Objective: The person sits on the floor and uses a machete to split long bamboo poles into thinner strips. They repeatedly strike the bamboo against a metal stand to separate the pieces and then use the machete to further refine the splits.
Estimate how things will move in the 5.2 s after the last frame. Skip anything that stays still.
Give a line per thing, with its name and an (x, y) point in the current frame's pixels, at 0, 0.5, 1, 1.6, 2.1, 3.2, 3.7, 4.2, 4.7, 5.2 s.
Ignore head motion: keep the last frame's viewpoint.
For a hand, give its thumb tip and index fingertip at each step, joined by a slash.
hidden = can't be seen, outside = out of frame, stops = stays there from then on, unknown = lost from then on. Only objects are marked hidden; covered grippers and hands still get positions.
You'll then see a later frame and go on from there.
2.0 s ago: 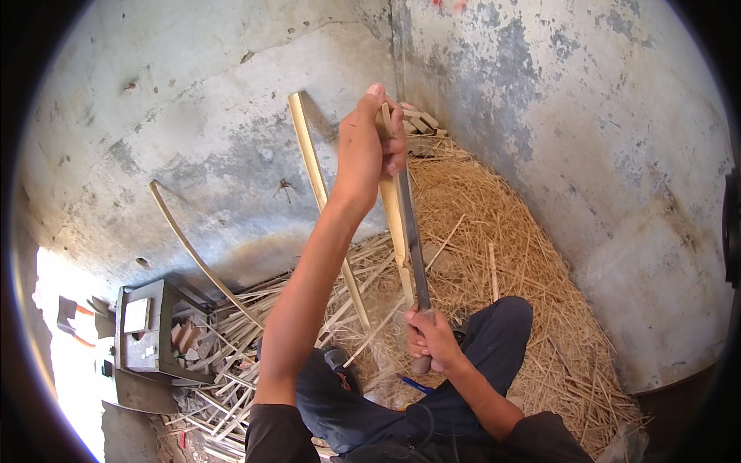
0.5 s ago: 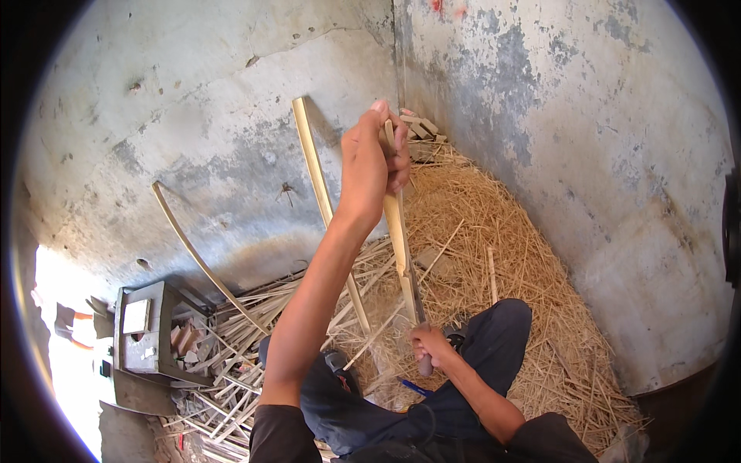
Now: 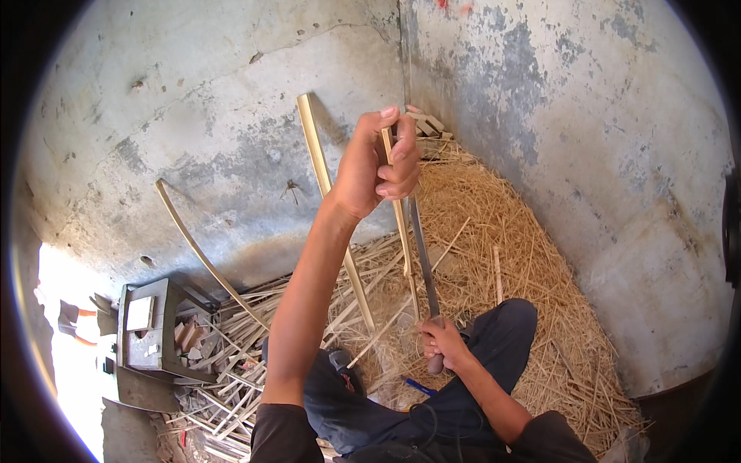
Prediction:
machete: (425, 269) (422, 276) (421, 258) (426, 304) (419, 256) (441, 256) (416, 280) (436, 260) (435, 309) (428, 319)
wide split bamboo slat: (404, 245) (405, 246) (409, 247) (407, 249) (405, 247) (231, 281) (360, 258) (371, 244) (380, 243) (372, 250)
left hand: (388, 104)/(387, 157) (380, 97)/(401, 141) (382, 95)/(409, 141) (387, 97)/(410, 145) (375, 97)/(402, 141) (46, 205)/(60, 187) (275, 119)/(321, 143) (394, 270)/(393, 228) (401, 235)/(402, 249) (390, 238)/(398, 254)
right hand: (420, 323)/(427, 332) (406, 318)/(414, 327) (408, 313)/(417, 322) (417, 334)/(422, 337) (409, 318)/(416, 323) (428, 294)/(429, 295) (407, 316)/(406, 307) (420, 301)/(418, 297) (419, 334)/(420, 340) (413, 341)/(415, 347)

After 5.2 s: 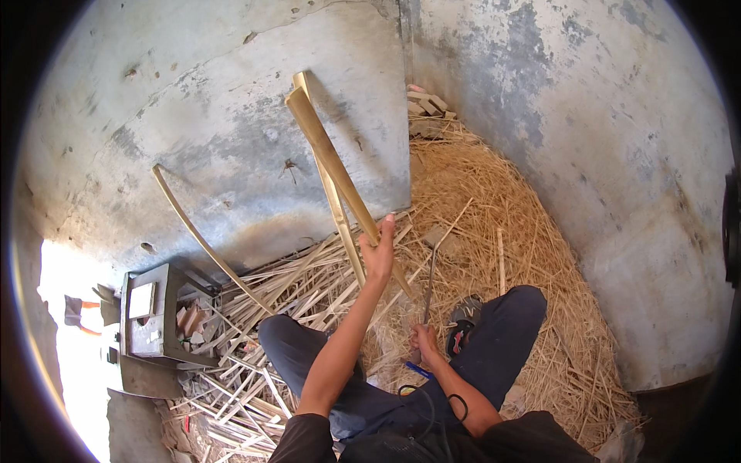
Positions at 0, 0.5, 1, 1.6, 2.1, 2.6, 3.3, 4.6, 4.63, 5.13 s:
machete: (428, 301) (435, 282) (433, 274) (415, 318) (432, 260) (415, 320) (419, 340) (422, 310) (422, 311) (420, 316)
wide split bamboo slat: (370, 229) (369, 237) (354, 243) (356, 235) (369, 240) (358, 242) (356, 246) (353, 251) (355, 251) (375, 247)
left hand: (389, 217)/(397, 234) (385, 229)/(388, 252) (374, 233)/(379, 254) (381, 240)/(374, 241) (384, 239)/(388, 249) (376, 240)/(385, 252) (376, 243)/(382, 258) (377, 250)/(381, 265) (380, 250)/(383, 265) (392, 249)/(397, 259)
right hand: (413, 324)/(415, 330) (409, 319)/(410, 325) (410, 314)/(410, 320) (406, 345)/(411, 348) (411, 305)/(413, 314) (406, 350)/(406, 352) (410, 349)/(412, 353) (410, 334)/(412, 341) stops

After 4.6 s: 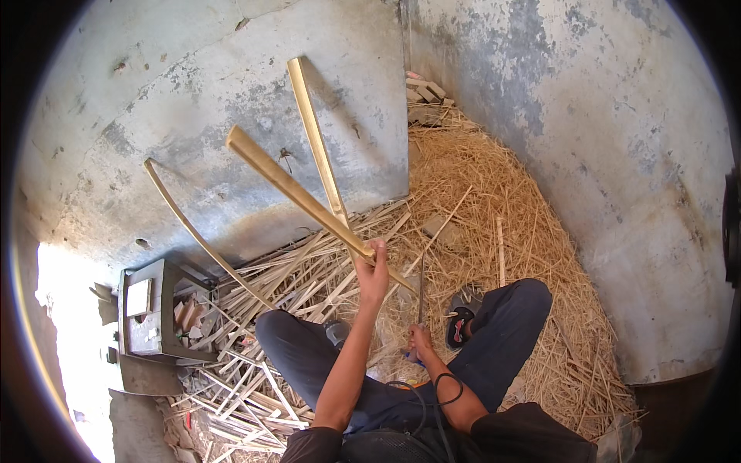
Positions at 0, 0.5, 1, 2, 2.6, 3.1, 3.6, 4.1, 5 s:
machete: (421, 301) (419, 306) (417, 312) (434, 279) (439, 275) (441, 264) (435, 270) (433, 271) (437, 281)
wide split bamboo slat: (353, 242) (374, 238) (376, 237) (385, 227) (379, 229) (376, 230) (368, 231) (353, 235) (321, 245)
left hand: (379, 242)/(382, 256) (391, 240)/(396, 250) (393, 238)/(399, 247) (400, 226)/(398, 228) (402, 221)/(397, 244) (400, 221)/(396, 245) (392, 223)/(389, 245) (380, 224)/(378, 245) (338, 229)/(338, 250)
right hand: (410, 325)/(411, 332) (410, 328)/(410, 334) (413, 329)/(412, 335) (413, 314)/(416, 321) (414, 314)/(418, 319) (417, 306)/(419, 313) (413, 311)/(418, 318) (413, 310)/(413, 315) (421, 308)/(418, 317)

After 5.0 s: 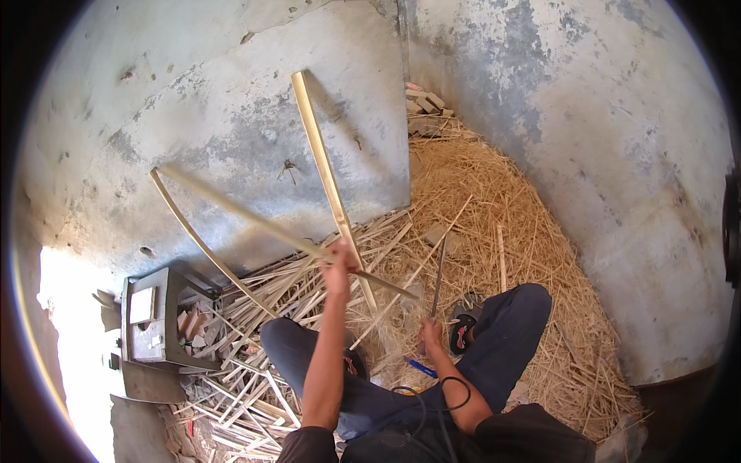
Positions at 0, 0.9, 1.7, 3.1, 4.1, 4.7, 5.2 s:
machete: (438, 289) (474, 227) (522, 221) (526, 224) (418, 308) (423, 304) (422, 292)
wide split bamboo slat: (324, 255) (281, 339) (286, 334) (314, 333) (354, 258) (367, 252) (363, 254)
left hand: (341, 239)/(341, 260) (171, 364)/(195, 373) (160, 372)/(182, 378) (186, 342)/(196, 341) (391, 250)/(376, 268) (395, 247)/(390, 262) (405, 262)/(385, 275)
right hand: (423, 316)/(420, 325) (453, 270)/(445, 273) (483, 262)/(474, 264) (482, 262)/(467, 263) (408, 328)/(411, 336) stops

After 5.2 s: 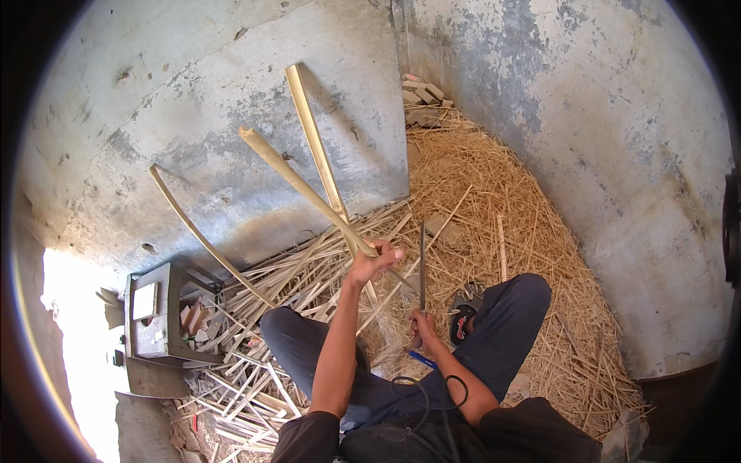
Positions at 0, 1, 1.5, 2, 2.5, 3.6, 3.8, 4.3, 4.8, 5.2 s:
machete: (423, 281) (422, 277) (426, 275) (421, 278) (427, 273) (418, 297) (427, 299) (425, 285) (412, 278) (427, 288)
wide split bamboo slat: (360, 243) (366, 250) (371, 247) (366, 233) (348, 234) (340, 242) stops
left hand: (402, 251)/(383, 264) (385, 245)/(385, 243) (389, 237)/(388, 243) (387, 216)/(379, 238) (367, 218)/(368, 238) (361, 227)/(359, 250) (362, 225)/(358, 248) stops

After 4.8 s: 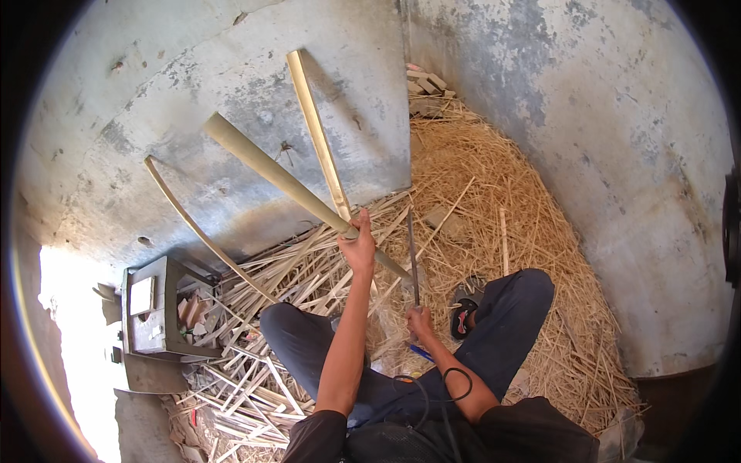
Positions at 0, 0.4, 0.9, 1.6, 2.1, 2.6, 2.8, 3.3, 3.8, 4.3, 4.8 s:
machete: (415, 271) (429, 282) (429, 273) (430, 298) (428, 278) (424, 269) (416, 297) (418, 291) (428, 283) (375, 246) (478, 218)
wide split bamboo slat: (346, 228) (346, 229) (341, 231) (333, 234) (340, 236) (338, 240) (337, 240) (342, 237) (318, 246) (264, 289) (263, 308)
left hand: (365, 211)/(365, 235) (364, 212)/(365, 237) (356, 213)/(359, 235) (347, 215)/(352, 233) (358, 219)/(359, 242) (357, 221)/(360, 243) (359, 221)/(361, 243) (359, 220)/(361, 243) (330, 224)/(335, 244) (197, 281)/(219, 293) (156, 335)/(176, 347)
right hand: (409, 314)/(412, 318) (418, 313)/(418, 320) (416, 313)/(416, 318) (418, 323)/(416, 327) (416, 314)/(416, 319) (411, 310)/(414, 314) (413, 324)/(415, 327) (413, 323)/(414, 328) (420, 311)/(420, 317) (408, 287)/(414, 285) (457, 251)/(446, 256)

